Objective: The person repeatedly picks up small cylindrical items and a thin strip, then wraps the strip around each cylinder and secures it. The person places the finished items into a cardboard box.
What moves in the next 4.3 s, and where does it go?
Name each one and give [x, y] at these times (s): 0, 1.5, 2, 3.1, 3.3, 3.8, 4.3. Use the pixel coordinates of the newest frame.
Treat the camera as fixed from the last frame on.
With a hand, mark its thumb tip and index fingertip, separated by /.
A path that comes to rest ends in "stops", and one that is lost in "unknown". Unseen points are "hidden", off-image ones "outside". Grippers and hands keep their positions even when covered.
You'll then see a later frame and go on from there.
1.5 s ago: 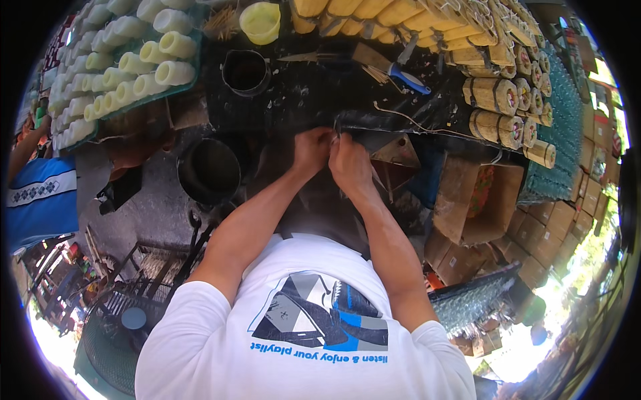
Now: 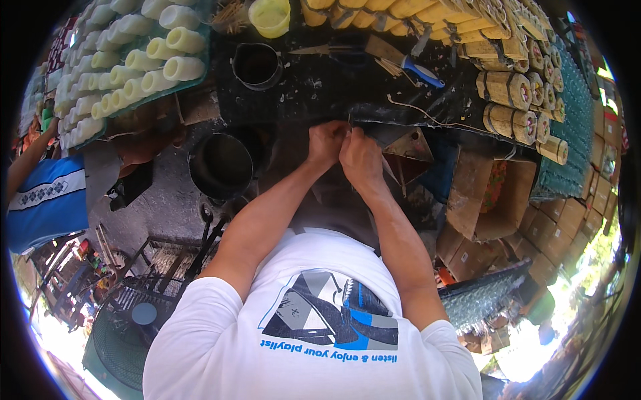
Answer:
metal utility knife: [350, 126] [354, 124] [381, 127] [394, 72] [397, 90] [370, 146] [352, 130]
small wooden stick: [349, 119] [352, 118] [332, 99] hidden hidden hidden hidden
small wooden stick: hidden hidden hidden [378, 75] [375, 85] [351, 124] [345, 120]
left hand: [346, 129]/[347, 124] [349, 130]/[348, 123] [319, 115]/[324, 110] [356, 146]/[354, 139] [362, 129]/[359, 123] [352, 133]/[354, 131] [345, 128]/[346, 126]
right hand: [349, 136]/[353, 140] [349, 135]/[354, 138] [373, 132]/[375, 138] [388, 84]/[390, 83] [378, 102]/[379, 100] [356, 137]/[353, 137] [351, 137]/[355, 140]

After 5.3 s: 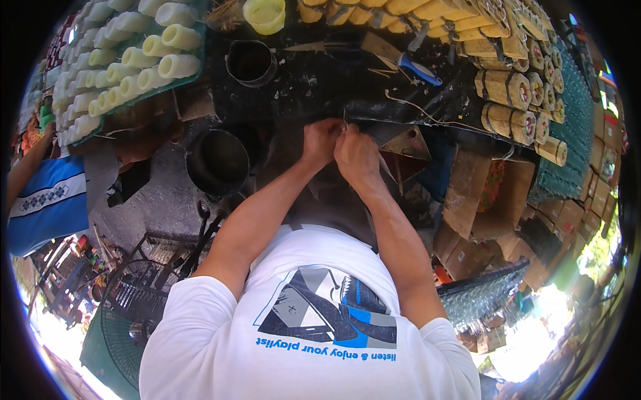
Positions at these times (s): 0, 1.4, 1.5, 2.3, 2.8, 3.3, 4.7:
metal utility knife: [345, 126] [348, 181] [348, 180] [375, 138] [391, 73] [383, 136] [348, 127]
small wooden stick: [344, 117] [345, 117] [346, 115] [335, 102] [226, 6] hidden hidden
small wooden stick: hidden hidden hidden hidden hidden [364, 110] [347, 117]
left hand: [344, 127]/[342, 122] [345, 132]/[343, 119] [346, 132]/[343, 119] [320, 114]/[328, 109] [231, 13]/[224, 11] [362, 120]/[366, 119] [345, 126]/[344, 123]
right hand: [344, 133]/[349, 137] [342, 139]/[345, 132] [341, 138]/[344, 131] [362, 133]/[363, 136] [386, 77]/[397, 76] [370, 120]/[369, 120] [348, 134]/[351, 135]

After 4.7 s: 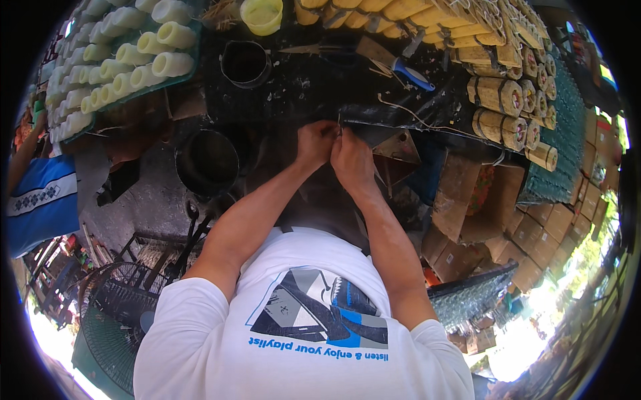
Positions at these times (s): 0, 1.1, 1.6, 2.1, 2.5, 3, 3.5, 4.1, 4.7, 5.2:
metal utility knife: [340, 130] hidden hidden [386, 108] [382, 71] [371, 130] [358, 144] [341, 130] [339, 185] [342, 184]
small wooden stick: [339, 120] [339, 119] [340, 120] [212, 8] hidden hidden hidden hidden hidden hidden
small wooden stick: hidden hidden hidden hidden hidden [356, 112] [345, 129] [338, 121] stops
left hand: [337, 129]/[335, 125] [338, 129]/[336, 123] [341, 129]/[339, 122] [212, 17]/[207, 13] [274, 52]/[271, 46] [354, 130]/[353, 121] [340, 139]/[346, 138] [338, 129]/[337, 125] stops
right hand: [340, 137]/[342, 138] [339, 132]/[341, 134] [344, 137]/[348, 136] [372, 115]/[377, 113] [378, 78]/[387, 76] [359, 114]/[360, 111] [347, 131]/[344, 128] [339, 135]/[343, 137] [335, 133]/[338, 136] [336, 131]/[341, 134]

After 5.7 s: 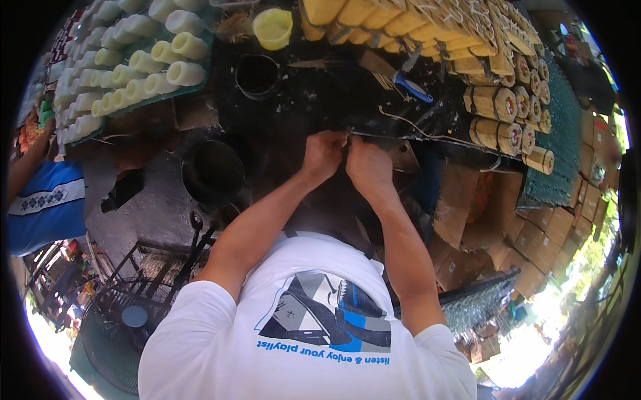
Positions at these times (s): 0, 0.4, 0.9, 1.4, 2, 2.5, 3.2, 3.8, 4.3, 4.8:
metal utility knife: [349, 138] [389, 114] [385, 86] [376, 138] [366, 156] [350, 139] stops
small wooden stick: [348, 132] [218, 19] hidden hidden hidden hidden hidden hidden hidden hidden
small wooden stick: hidden hidden [374, 86] [358, 116] [353, 125] [346, 131] stops
left hand: [342, 143]/[344, 135] [216, 18]/[214, 15] [339, 130]/[338, 124] [360, 124]/[360, 122] [353, 132]/[354, 133] [345, 140]/[344, 138] stops
right hand: [352, 148]/[355, 146] [379, 118]/[388, 115] [379, 92]/[389, 92] [357, 127]/[358, 129] [356, 140]/[353, 139] [351, 148]/[355, 138] [347, 152]/[352, 138] [347, 152]/[352, 138] [348, 151]/[351, 142] [346, 149]/[348, 145]

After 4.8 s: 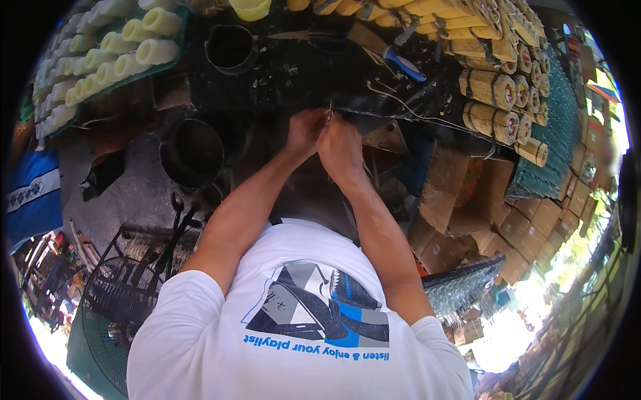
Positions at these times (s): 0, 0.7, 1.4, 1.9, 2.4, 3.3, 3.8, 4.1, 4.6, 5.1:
metal utility knife: [330, 116] [330, 121] [332, 121] [332, 117] [333, 113] [398, 82] [360, 130] [351, 134] [343, 127] [328, 117]
small wooden stick: hidden hidden hidden hidden hidden [383, 83] [345, 105] [343, 103] [324, 109] [323, 107]
left hand: [329, 120]/[329, 110] [329, 118]/[329, 114] [326, 115]/[327, 111] [324, 114]/[326, 109] [325, 114]/[326, 109] [297, 85]/[295, 75] [346, 113]/[348, 112] [340, 114]/[341, 112] [323, 119]/[321, 115] [322, 115]/[322, 114]
right hand: [328, 126]/[331, 123] [330, 132]/[333, 127] [331, 127]/[333, 126] [333, 124]/[333, 126] [335, 127]/[337, 121] [390, 88]/[393, 85] [346, 119]/[344, 116] [340, 121]/[336, 117] [331, 130]/[332, 129] [327, 128]/[330, 129]

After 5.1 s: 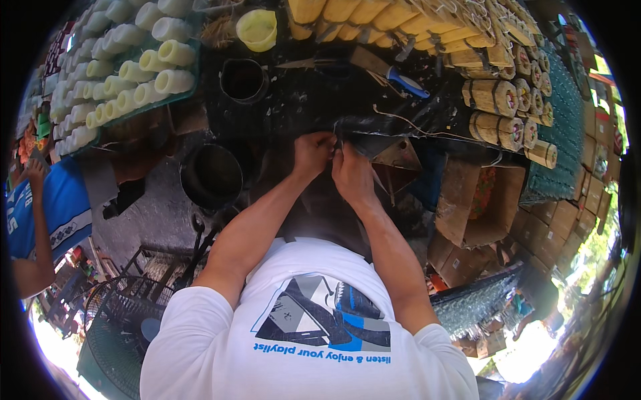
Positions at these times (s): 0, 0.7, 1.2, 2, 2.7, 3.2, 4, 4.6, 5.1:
metal utility knife: [340, 140] [338, 140] [338, 140] [338, 140] [337, 139] [341, 138] [393, 124] [396, 98] [369, 168]
small wooden stick: [335, 130] [336, 131] [338, 130] [339, 131] [337, 130] [340, 130] [209, 20] hidden hidden
small wooden stick: hidden hidden hidden hidden hidden hidden hidden [381, 96] [356, 134]
left hand: [334, 139]/[334, 137] [335, 139]/[333, 136] [335, 138]/[333, 135] [336, 139]/[335, 135] [334, 141]/[333, 136] [337, 140]/[335, 134] [206, 35]/[203, 31] [340, 147]/[339, 140] [354, 134]/[356, 132]
right hand: [339, 151]/[341, 151] [337, 150]/[339, 149] [337, 149]/[339, 151] [337, 151]/[340, 153] [336, 145]/[340, 150] [338, 148]/[342, 151] [379, 125]/[385, 124] [386, 103]/[391, 100] [354, 142]/[354, 142]

